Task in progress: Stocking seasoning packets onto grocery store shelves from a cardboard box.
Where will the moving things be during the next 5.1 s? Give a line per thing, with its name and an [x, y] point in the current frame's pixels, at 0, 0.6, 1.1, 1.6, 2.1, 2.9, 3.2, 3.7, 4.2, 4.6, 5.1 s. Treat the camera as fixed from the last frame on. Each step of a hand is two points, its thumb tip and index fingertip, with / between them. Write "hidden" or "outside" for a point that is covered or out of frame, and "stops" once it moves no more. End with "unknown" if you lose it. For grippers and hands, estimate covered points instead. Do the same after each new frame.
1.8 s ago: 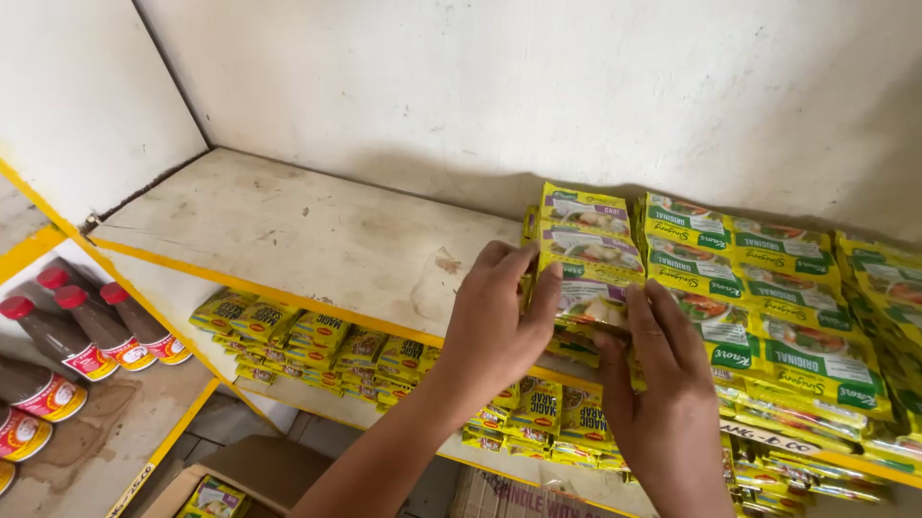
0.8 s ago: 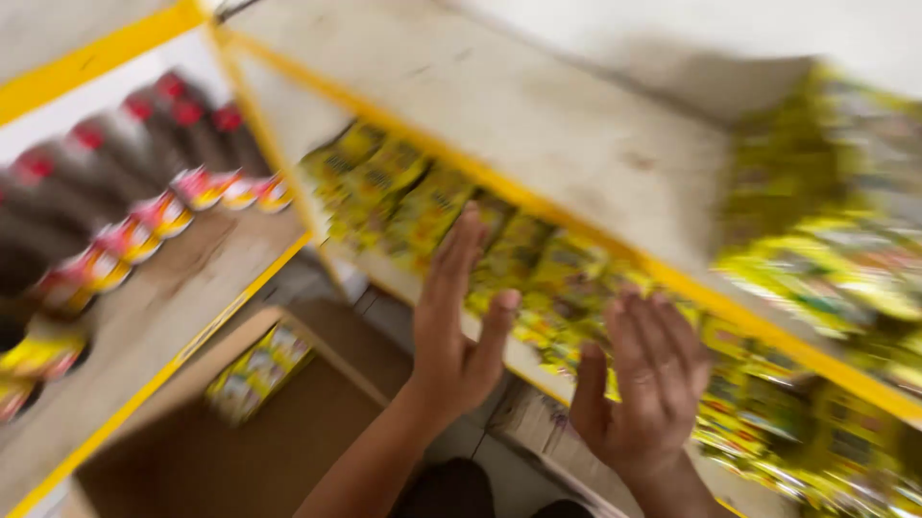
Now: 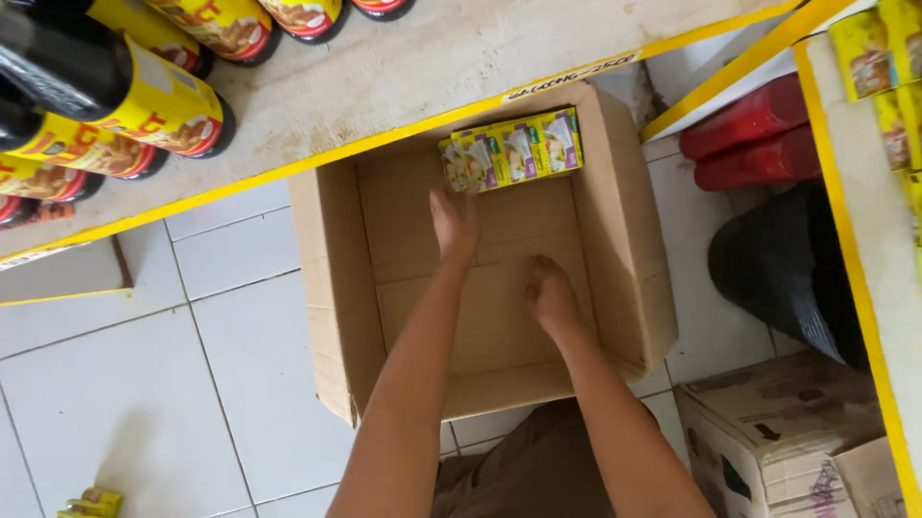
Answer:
yellow and purple Knorr packet strip: [511, 151] [533, 197] [525, 232] [530, 263] hidden hidden hidden hidden hidden hidden hidden
yellow and purple Knorr packet strip: hidden [518, 145] [518, 145] [518, 145] [518, 145] [518, 145] [518, 145] [518, 145] [518, 145] [518, 145] [624, 87]
left hand: [473, 191]/[446, 181] [498, 220]/[482, 214] [496, 258]/[490, 248] [512, 286]/[510, 257] unknown
right hand: [535, 283]/[533, 257] [544, 267]/[552, 254] [526, 276]/[528, 267] [559, 295]/[563, 269] unknown

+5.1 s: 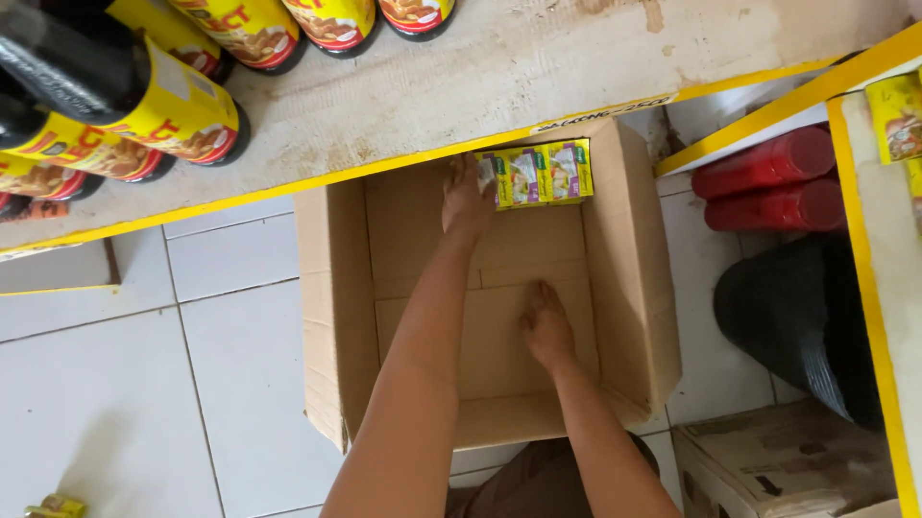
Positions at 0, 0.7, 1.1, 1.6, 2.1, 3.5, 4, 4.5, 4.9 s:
yellow and purple Knorr packet strip: [530, 174] [502, 246] [483, 308] hidden hidden hidden hidden hidden hidden
left hand: [493, 179]/[469, 150] [486, 275]/[477, 268] [484, 325]/[482, 310] [504, 374]/[483, 298] unknown
right hand: [527, 315]/[536, 280] [533, 294]/[543, 281] [516, 316]/[517, 301] [565, 347]/[578, 303] unknown

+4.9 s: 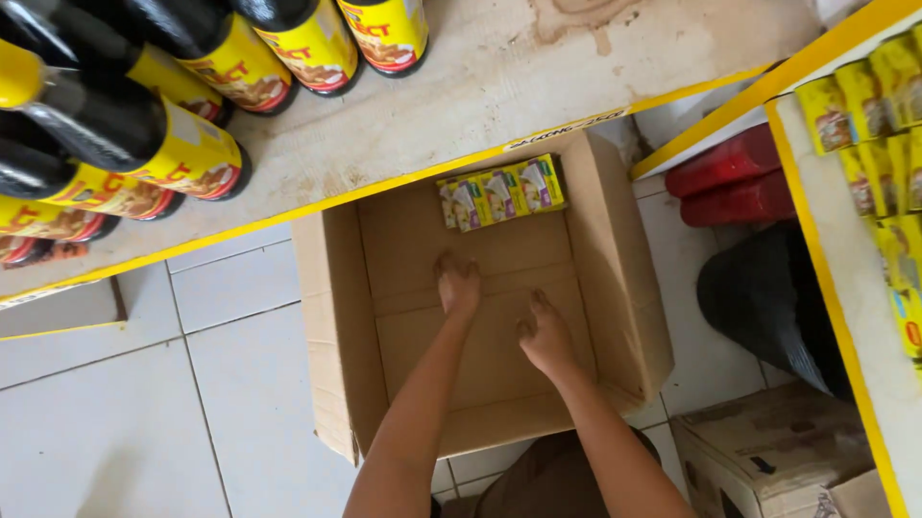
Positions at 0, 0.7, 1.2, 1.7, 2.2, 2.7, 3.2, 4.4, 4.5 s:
yellow and purple Knorr packet strip: [500, 193] [530, 198] [520, 217] [504, 268] [652, 304] hidden hidden hidden hidden
left hand: [471, 260]/[446, 247] [506, 229]/[490, 200] [497, 247]/[488, 234] [493, 299]/[482, 272] [596, 374]/[577, 291] unknown
right hand: [522, 319]/[535, 288] [523, 268]/[538, 251] [520, 266]/[522, 253] [527, 300]/[527, 290] [687, 381]/[702, 318] unknown

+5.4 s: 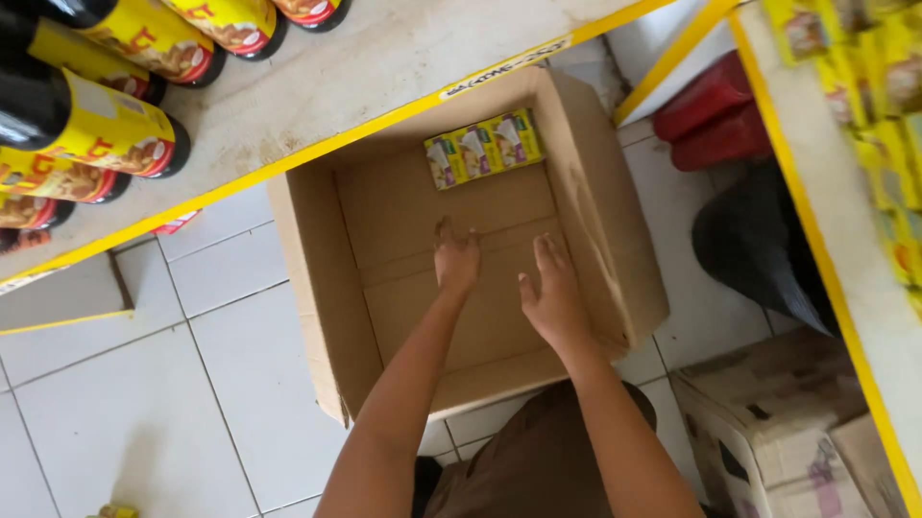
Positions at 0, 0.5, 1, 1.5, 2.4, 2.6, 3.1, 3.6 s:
yellow and purple Knorr packet strip: [483, 148] [512, 161] [506, 197] [506, 215] [480, 325] [670, 505] hidden hidden
left hand: [473, 230]/[445, 216] [493, 177]/[469, 137] [493, 228]/[463, 174] [495, 252]/[467, 210] [460, 362]/[459, 304] outside/[585, 400] unknown
right hand: [524, 271]/[537, 235] [515, 296]/[527, 259] [508, 298]/[526, 268] [502, 290]/[517, 260] [526, 377]/[538, 324] outside/[803, 469] unknown

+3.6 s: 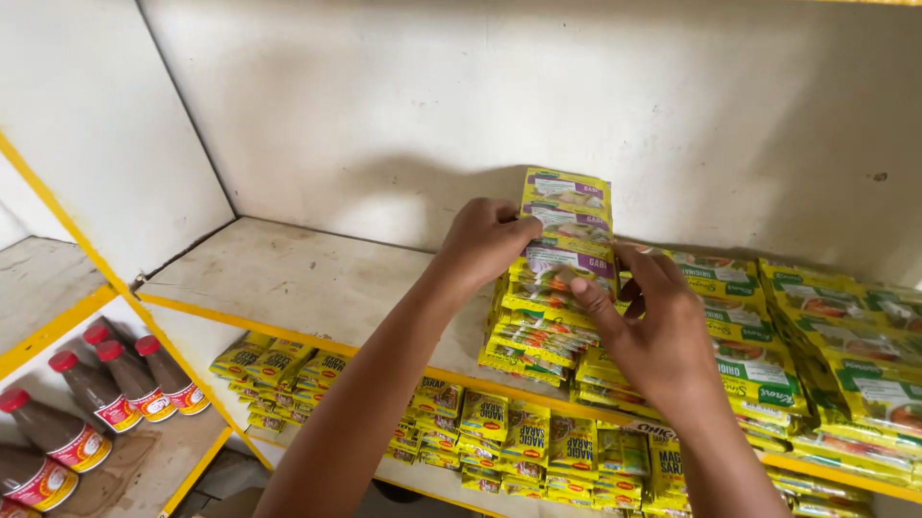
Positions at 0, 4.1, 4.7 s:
left hand: [537, 226]/[524, 245] outside outside
right hand: [576, 284]/[611, 243] outside outside

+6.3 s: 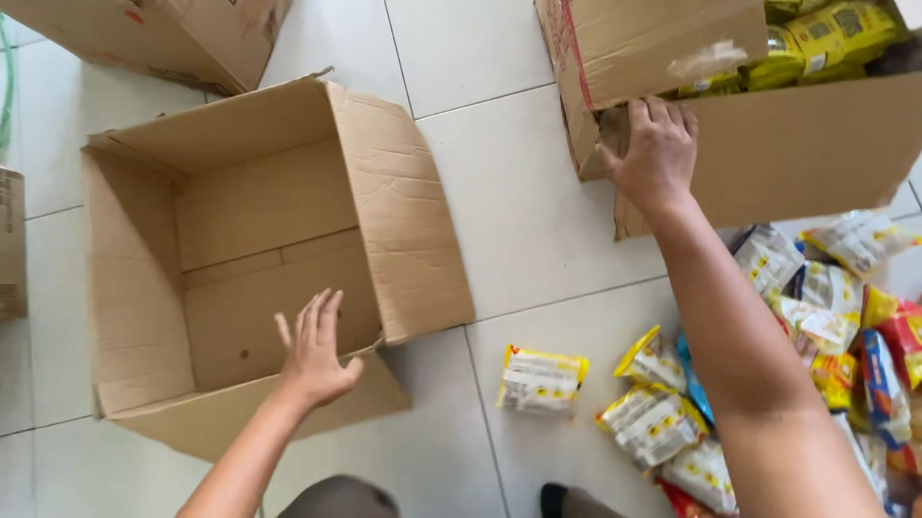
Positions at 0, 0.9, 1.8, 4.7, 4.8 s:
red-taped cardboard box of seasoning packets: [742, 94] [715, 104] [655, 185] [407, 430] [381, 461]
left hand: [358, 358]/[335, 292] [586, 174]/[525, 127] [503, 155]/[472, 135] outside outside
right hand: [604, 148]/[636, 102] [596, 181]/[600, 183] [580, 356]/[577, 342] [536, 316]/[503, 281] [524, 316]/[491, 292]

